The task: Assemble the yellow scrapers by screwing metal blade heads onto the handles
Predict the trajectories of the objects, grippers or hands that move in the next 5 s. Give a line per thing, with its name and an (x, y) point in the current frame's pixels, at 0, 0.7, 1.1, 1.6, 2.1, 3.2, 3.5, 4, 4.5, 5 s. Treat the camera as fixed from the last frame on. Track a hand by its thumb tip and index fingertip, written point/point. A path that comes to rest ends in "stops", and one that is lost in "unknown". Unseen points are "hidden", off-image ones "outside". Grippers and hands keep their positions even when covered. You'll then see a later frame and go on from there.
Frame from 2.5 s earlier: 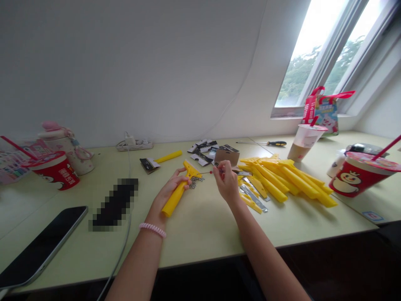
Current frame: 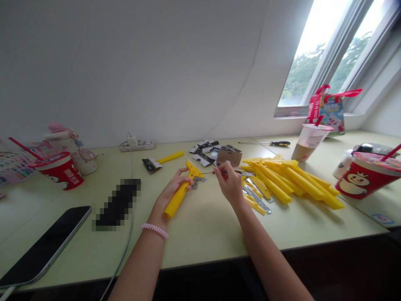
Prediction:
yellow scraper: (181, 191) (181, 191) (181, 191) (180, 190) (179, 188) (180, 188) (181, 190) (190, 196) stops
left hand: (192, 180)/(190, 169) (192, 180)/(190, 169) (191, 179)/(190, 168) (191, 178)/(189, 167) (188, 176)/(185, 165) (190, 177)/(189, 166) (192, 178)/(192, 166) (202, 185)/(203, 173) stops
right hand: (217, 170)/(219, 173) (217, 169)/(218, 171) (216, 170)/(217, 173) (219, 168)/(220, 171) (221, 177)/(219, 177) (211, 178)/(210, 179) (214, 179)/(213, 178) (211, 172)/(209, 174) stops

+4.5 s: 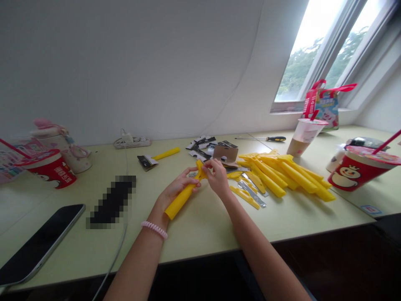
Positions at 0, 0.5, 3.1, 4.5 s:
left hand: (199, 182)/(199, 170) (198, 182)/(199, 170) (193, 176)/(190, 165) (194, 176)/(192, 163)
right hand: (205, 167)/(204, 169) (204, 167)/(203, 168) (212, 164)/(213, 167) (221, 162)/(217, 159)

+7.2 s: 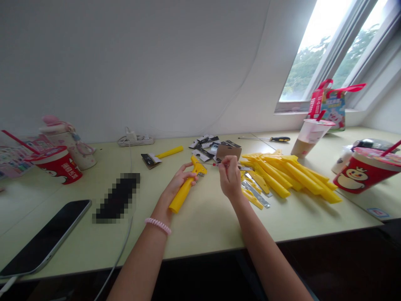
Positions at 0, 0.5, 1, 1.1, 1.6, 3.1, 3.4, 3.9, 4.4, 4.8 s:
left hand: (197, 175)/(194, 163) (197, 175)/(194, 162) (198, 176)/(195, 162) (198, 176)/(196, 163) (198, 176)/(196, 163) (198, 177)/(197, 164) (198, 177)/(196, 164) (198, 177)/(196, 164) (198, 176)/(196, 163) (188, 169)/(186, 160)

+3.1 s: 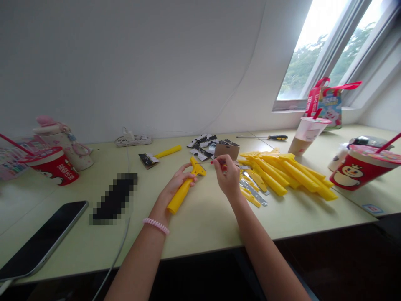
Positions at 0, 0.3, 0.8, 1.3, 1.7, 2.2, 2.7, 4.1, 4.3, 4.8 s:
yellow scraper: (184, 186) (184, 186) (184, 186) (184, 186) (180, 181) (177, 179) (178, 170) (187, 164) stops
small clear-handled screwdriver: (213, 162) (212, 163) (212, 164) (212, 163) (214, 165) (216, 175) (216, 175) (216, 175) (216, 175) hidden
black and brown cardboard sleeve: (227, 150) (227, 150) (227, 150) (227, 150) (227, 150) (226, 151) (229, 149) (204, 178) (205, 178) (210, 176)
left hand: (196, 176)/(195, 163) (196, 176)/(194, 163) (196, 176)/(194, 163) (196, 175)/(194, 163) (186, 168)/(184, 159) (177, 164)/(182, 159) (168, 162)/(172, 155) (178, 159)/(179, 152) (178, 159)/(179, 153) (182, 160)/(181, 154)
right hand: (216, 161)/(216, 162) (215, 161)/(217, 163) (215, 161)/(217, 165) (217, 159)/(218, 164) (217, 164)/(215, 162) (224, 167)/(222, 168) (232, 158)/(230, 151) (221, 163)/(221, 161) (221, 162)/(221, 160) (224, 159)/(223, 156)

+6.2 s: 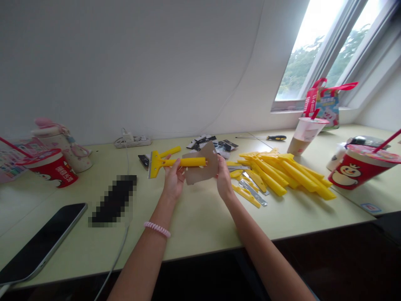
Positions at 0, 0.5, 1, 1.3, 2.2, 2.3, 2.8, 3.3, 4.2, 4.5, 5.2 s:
yellow scraper: (179, 162) (180, 162) (181, 162) (181, 163) (183, 161) (183, 160) (198, 159) (208, 162) (163, 157) (166, 156) (167, 147)
black and brown cardboard sleeve: (203, 165) (201, 163) (201, 163) (202, 164) (197, 166) (198, 166) (177, 156) (187, 163) (149, 165) (151, 162) (152, 151)
left hand: (181, 160)/(172, 153) (182, 160)/(175, 157) (185, 161)/(175, 159) (185, 161)/(176, 159) (190, 164)/(182, 153) (193, 167)/(188, 155) (174, 163)/(175, 153) (184, 160)/(179, 154) (149, 167)/(148, 164) (160, 166)/(154, 163) (158, 157)/(153, 154)
right hand: (219, 159)/(215, 153) (211, 162)/(203, 163) (210, 164)/(207, 153) (210, 166)/(209, 152) (209, 165)/(209, 161) (210, 165)/(211, 162) (225, 159)/(225, 158) (230, 158)/(230, 154) (221, 164)/(219, 158) (218, 164)/(216, 159) (240, 161)/(235, 160)

